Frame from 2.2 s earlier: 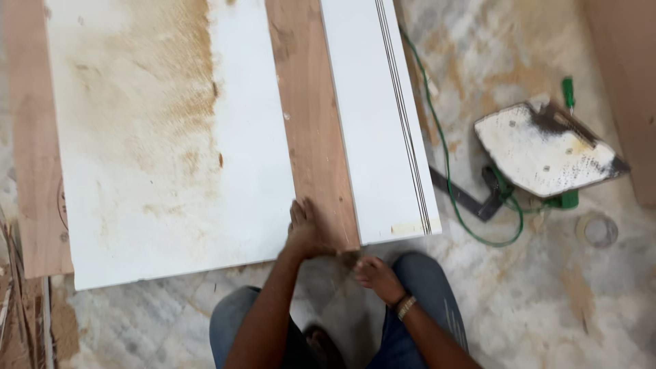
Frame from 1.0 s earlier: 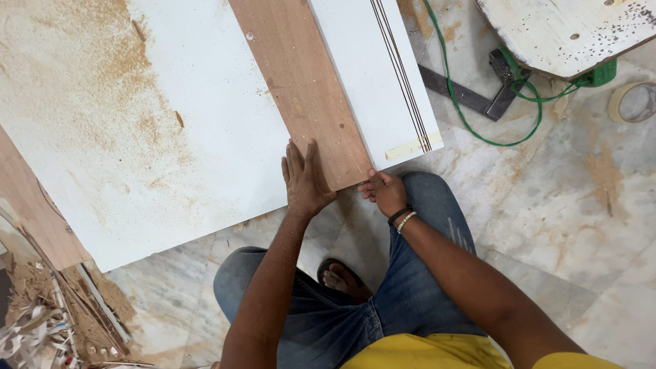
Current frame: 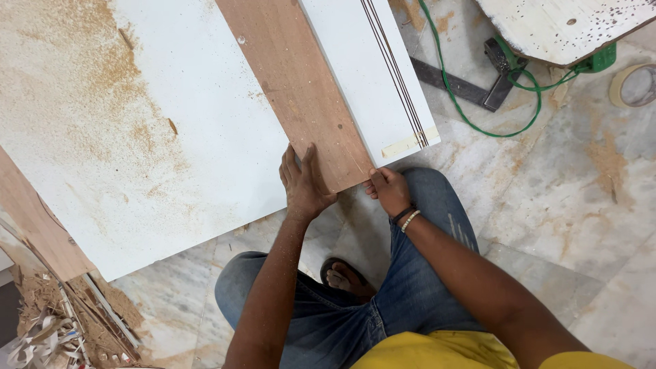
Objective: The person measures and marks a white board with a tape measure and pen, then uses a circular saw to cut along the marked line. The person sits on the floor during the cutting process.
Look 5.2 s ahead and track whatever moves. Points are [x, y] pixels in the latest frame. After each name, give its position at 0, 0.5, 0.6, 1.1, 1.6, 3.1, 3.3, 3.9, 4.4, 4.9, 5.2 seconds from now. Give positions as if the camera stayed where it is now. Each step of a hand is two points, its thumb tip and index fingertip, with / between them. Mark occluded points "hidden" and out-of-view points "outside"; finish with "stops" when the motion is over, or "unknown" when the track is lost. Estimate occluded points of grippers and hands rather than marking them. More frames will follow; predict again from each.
long brown plywood strip: [297, 92] [294, 85] [290, 85] [291, 89] [292, 90] [264, 15] [259, 2] [270, 20] [310, 106] [305, 92] [291, 60]

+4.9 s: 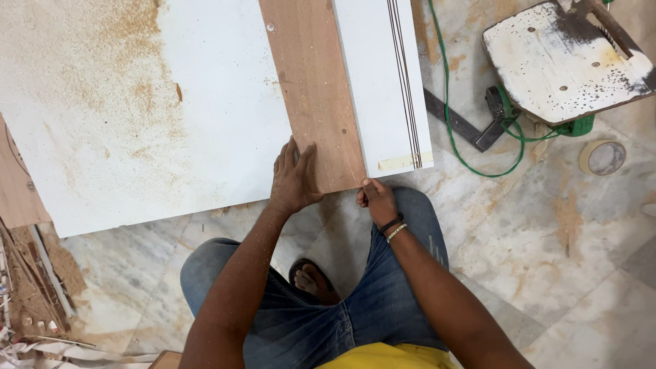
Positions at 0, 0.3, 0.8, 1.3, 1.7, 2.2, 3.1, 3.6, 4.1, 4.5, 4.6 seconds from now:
large white laminated board: [210, 92] [210, 92] [210, 92] [210, 92] [210, 92] [210, 92] [151, 42] [184, 65] [191, 56] [198, 52] [200, 58]
long brown plywood strip: [316, 94] [311, 61] [304, 17] [308, 43] [313, 31] stops
left hand: [323, 199]/[311, 143] [326, 197]/[311, 142] [324, 201]/[311, 143] [326, 197]/[311, 142] [316, 124]/[280, 96] [316, 69]/[280, 47] [230, 215]/[245, 223] [229, 186]/[231, 185] [223, 190]/[241, 199] [225, 186]/[244, 196] [226, 192]/[246, 201]
right hand: [365, 180]/[359, 190] [366, 181]/[363, 195] [365, 178]/[360, 189] [366, 181]/[363, 195] [405, 164]/[406, 158] [421, 165]/[437, 158] [421, 105]/[429, 123] [419, 110]/[421, 126] [438, 139]/[429, 147] [440, 122]/[433, 134] [443, 127]/[435, 139]

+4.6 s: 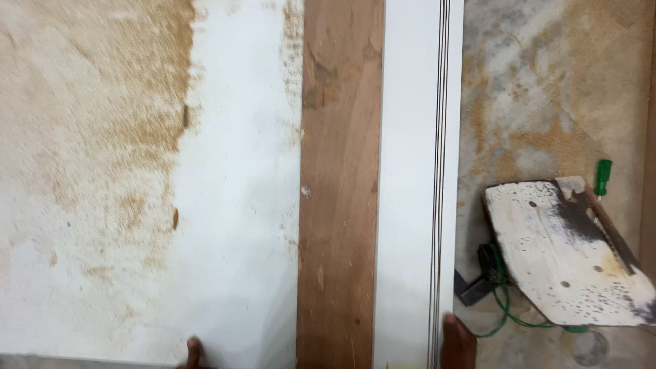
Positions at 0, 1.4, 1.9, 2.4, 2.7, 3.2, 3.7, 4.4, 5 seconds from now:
large white laminated board: [210, 179] [173, 226] [203, 218] [198, 234] [237, 314] [257, 319] [239, 243] [263, 272] [248, 265]
left hand: [189, 321]/[208, 327] [195, 335]/[187, 328] [198, 325]/[211, 324] [186, 350]/[207, 338] outside outside [245, 333]/[238, 333] [267, 325]/[238, 320] outside/[243, 361]
right hand: [449, 308]/[437, 313] [449, 294]/[444, 298] [435, 290]/[447, 308] [426, 336]/[426, 338] outside outside [481, 310]/[484, 331] [473, 267]/[464, 272] [465, 323]/[458, 325]

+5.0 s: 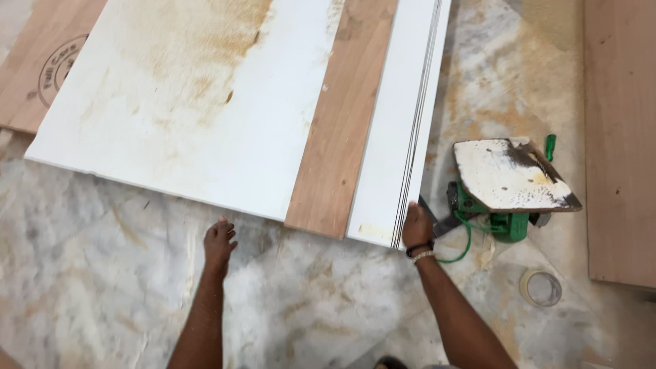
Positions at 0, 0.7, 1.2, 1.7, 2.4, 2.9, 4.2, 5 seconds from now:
large white laminated board: [251, 97] [262, 73] [263, 49] [225, 59] outside stops
green circular saw with wooden base: [512, 184] [512, 184] [512, 184] [512, 184] [512, 184] [512, 184] [481, 163] [482, 159]
left hand: [220, 218]/[225, 224] [236, 189]/[241, 196] [240, 189]/[223, 213] [298, 138]/[285, 114] [285, 162]/[274, 121] [282, 162]/[273, 119] [330, 96]/[305, 74] [329, 96]/[304, 75]
right hand: [411, 202]/[409, 217] [413, 207]/[408, 218] [416, 198]/[411, 207] [399, 207]/[406, 194] [325, 217]/[326, 232] [328, 210]/[322, 230] [497, 214]/[481, 201] [496, 207]/[491, 198]

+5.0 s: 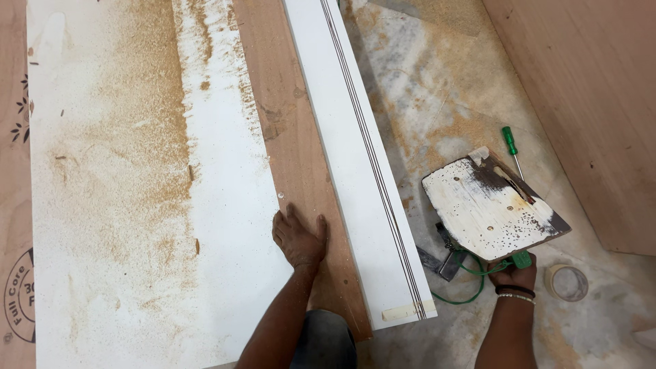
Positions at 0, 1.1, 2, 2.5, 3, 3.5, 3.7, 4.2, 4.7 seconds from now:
green circular saw with wooden base: [492, 208] [507, 365] outside outside outside outside outside outside outside
scrap of masking tape: hidden hidden hidden hidden hidden hidden outside outside [410, 326]
left hand: [322, 217]/[286, 206] [387, 279]/[379, 251] outside outside outside/[423, 368] outside outside [437, 352]/[395, 344] [439, 337]/[431, 334]
right hand: [522, 241]/[513, 234] outside outside outside outside outside outside outside outside

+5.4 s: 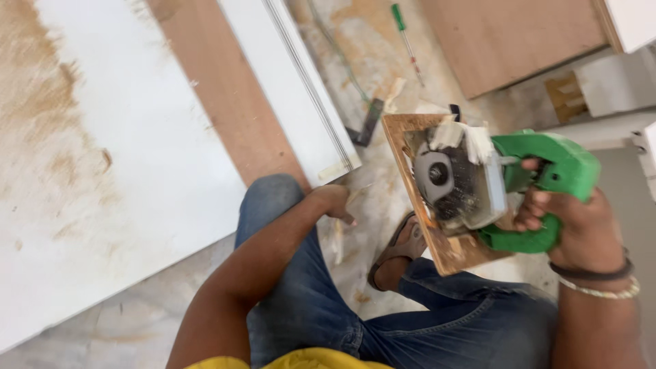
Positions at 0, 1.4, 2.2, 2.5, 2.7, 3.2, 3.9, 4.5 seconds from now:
green circular saw with wooden base: [482, 190] [401, 198] [401, 196] [399, 193] [395, 196] [374, 177] [361, 181] [358, 180]
left hand: [350, 220]/[339, 198] [373, 157]/[354, 163] [387, 177]/[364, 190] [381, 169]/[360, 168] [306, 113]/[292, 103] [260, 129]/[225, 106] stops
right hand: [537, 196]/[529, 168] [421, 229]/[416, 205] [412, 208]/[408, 196] [409, 208]/[406, 199] [415, 195]/[410, 194] [404, 190]/[384, 205] [386, 206]/[370, 221] [379, 202]/[365, 216]

